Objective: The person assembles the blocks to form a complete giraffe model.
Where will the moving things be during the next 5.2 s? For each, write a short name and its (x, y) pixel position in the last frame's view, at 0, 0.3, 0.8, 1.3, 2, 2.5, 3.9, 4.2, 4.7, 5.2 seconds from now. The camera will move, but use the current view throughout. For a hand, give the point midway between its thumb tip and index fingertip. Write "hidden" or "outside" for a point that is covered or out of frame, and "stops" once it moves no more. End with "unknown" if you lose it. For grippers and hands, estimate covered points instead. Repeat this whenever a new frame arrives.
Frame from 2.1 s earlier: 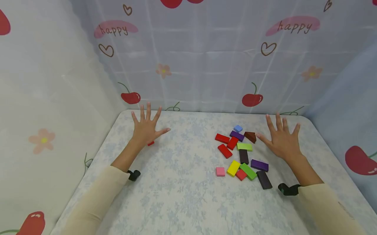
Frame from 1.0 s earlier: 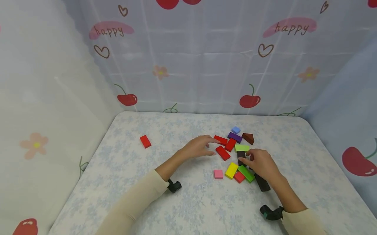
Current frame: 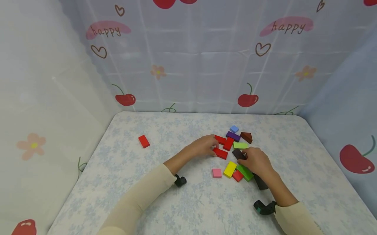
red rectangular block: (220, 153) (212, 150) (187, 150) (176, 152) (173, 154) (173, 154) (170, 154) (171, 154) stops
dark brown rectangular block: (240, 155) (240, 154) (225, 154) (197, 163) (182, 168) (182, 166) (171, 161) stops
left hand: (219, 153) (210, 150) (186, 152) (175, 154) (172, 155) stops
right hand: (241, 159) (243, 157) (227, 156) (200, 165) (185, 169) (186, 168) (176, 163) (176, 163) (187, 164) (210, 161)

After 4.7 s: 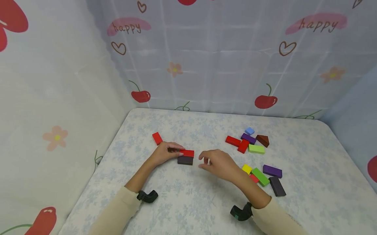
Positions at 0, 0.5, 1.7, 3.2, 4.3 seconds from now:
green rectangular block: (260, 177) (260, 177) (260, 177) (261, 176) (248, 179)
right hand: (201, 165) (226, 163) (263, 165) (260, 177) (250, 182)

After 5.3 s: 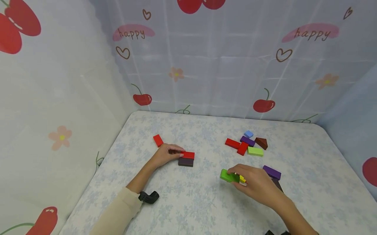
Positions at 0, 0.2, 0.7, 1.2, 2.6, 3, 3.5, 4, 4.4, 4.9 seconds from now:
green rectangular block: (230, 176) (225, 174) (215, 167) (208, 156) (202, 157) stops
right hand: (232, 180) (227, 178) (218, 170) (210, 159) (203, 159) (202, 159) (212, 162) (256, 175) (280, 182) (277, 188)

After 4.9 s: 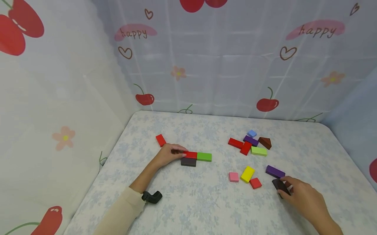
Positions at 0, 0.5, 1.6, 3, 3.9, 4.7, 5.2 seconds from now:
dark brown rectangular block: (281, 187) (283, 187) (230, 179) (209, 172) (207, 169) (204, 165) (202, 163)
right hand: (281, 188) (285, 189) (235, 182) (211, 175) (209, 171) (207, 167) (206, 166)

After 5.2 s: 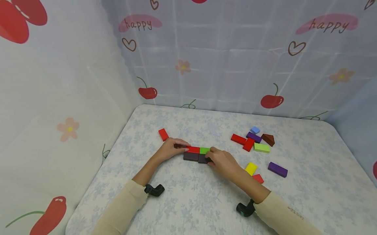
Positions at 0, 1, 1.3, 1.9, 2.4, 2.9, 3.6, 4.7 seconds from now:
yellow rectangular block: (251, 168) (251, 168) (251, 168) (251, 168) (251, 168) (250, 171) (218, 168) (191, 171)
right hand: (208, 162) (213, 162) (222, 162) (249, 169) (258, 177) (251, 176) (220, 173) (193, 175)

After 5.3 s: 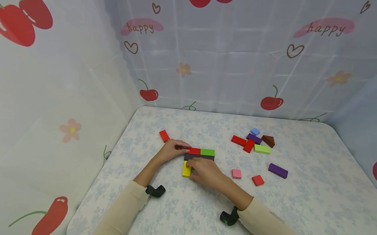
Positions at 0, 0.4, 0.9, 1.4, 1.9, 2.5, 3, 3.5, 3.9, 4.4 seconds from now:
purple rectangular block: (278, 171) (278, 171) (278, 171) (278, 171) (278, 171) (278, 170) (275, 174) (276, 178) (275, 177) (264, 169)
right hand: (189, 173) (188, 172) (194, 171) (226, 165) (262, 166) (279, 171) (279, 175) (275, 180) (274, 178) (263, 170)

